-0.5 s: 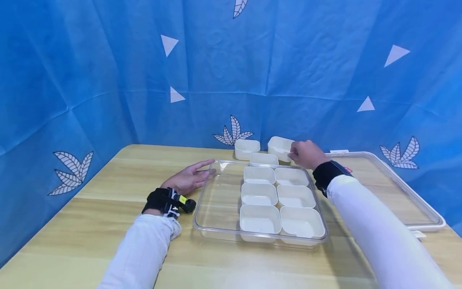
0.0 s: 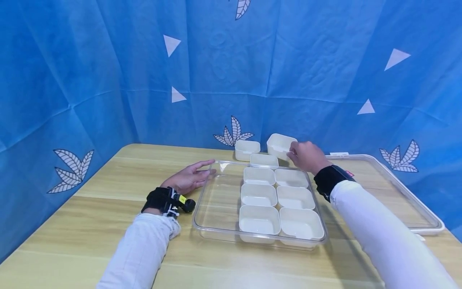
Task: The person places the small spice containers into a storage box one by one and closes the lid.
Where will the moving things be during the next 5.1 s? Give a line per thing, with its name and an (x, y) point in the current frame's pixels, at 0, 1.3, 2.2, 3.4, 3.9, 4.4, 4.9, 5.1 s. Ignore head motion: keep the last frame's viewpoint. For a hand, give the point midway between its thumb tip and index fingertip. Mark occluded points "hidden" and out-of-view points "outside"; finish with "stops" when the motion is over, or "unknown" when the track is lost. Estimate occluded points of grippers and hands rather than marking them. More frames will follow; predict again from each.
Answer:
small white spice container: (281, 146) (266, 150) (249, 154) (230, 167) (229, 170) (227, 172) (226, 175) (226, 175)
right hand: (285, 155) (269, 159) (256, 163) (239, 176) (239, 177) (236, 178) (234, 183) (234, 184)

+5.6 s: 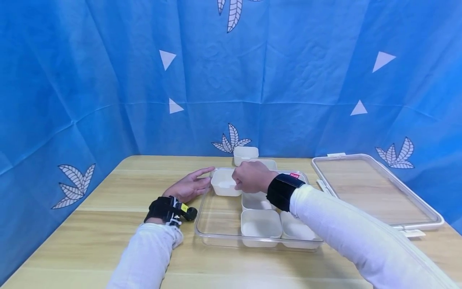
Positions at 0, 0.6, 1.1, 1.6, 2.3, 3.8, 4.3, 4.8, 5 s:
small white spice container: (268, 164) (268, 164) (268, 164) (268, 164) (258, 164) (260, 160) (261, 157) (261, 154) (259, 154)
right hand: (233, 189) (230, 187) (241, 165) (252, 161) (267, 163) (271, 154) (272, 152) (271, 147) (268, 147)

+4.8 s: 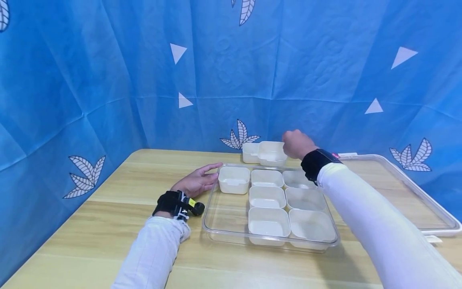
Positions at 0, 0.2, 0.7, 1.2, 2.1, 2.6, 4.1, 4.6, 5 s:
small white spice container: (272, 153) (270, 153) (264, 153) (254, 158) (236, 177) (229, 182) (233, 197) stops
right hand: (280, 145) (278, 145) (272, 144) (264, 150) (245, 166) (238, 172) (245, 188) (243, 183) (251, 168)

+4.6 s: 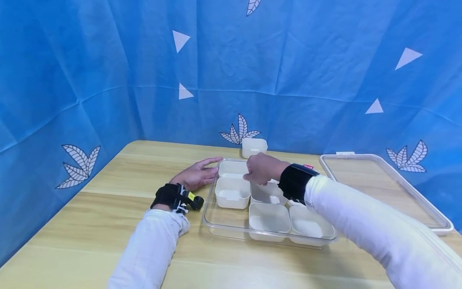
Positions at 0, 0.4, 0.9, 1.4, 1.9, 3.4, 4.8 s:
small white spice container: (254, 147) (254, 147) (254, 147) (253, 148) (256, 150) (268, 146) (275, 141)
right hand: (244, 180) (253, 164) (265, 155) (262, 153) (264, 157) (271, 148) (278, 145)

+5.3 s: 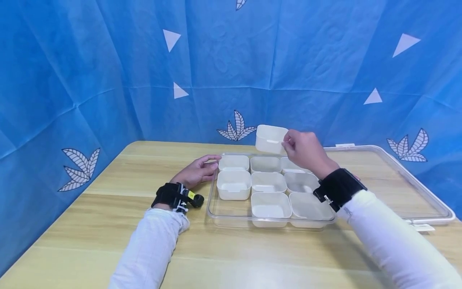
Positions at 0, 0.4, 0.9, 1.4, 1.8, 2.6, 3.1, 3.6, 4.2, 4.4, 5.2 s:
small white spice container: (271, 140) (270, 144) (270, 150) (260, 158) (261, 161) (256, 171) (243, 186) (237, 194) (234, 203) stops
right hand: (281, 144) (280, 150) (280, 155) (270, 164) (270, 166) (265, 177) (254, 193) (247, 201) (244, 211) stops

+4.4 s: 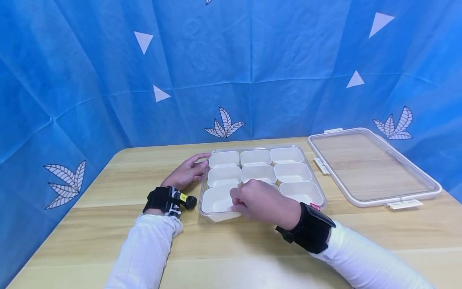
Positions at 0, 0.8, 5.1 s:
clear box lid with white rim: (371, 166) (371, 166) (375, 149)
left hand: (204, 159) (203, 158) (363, 183)

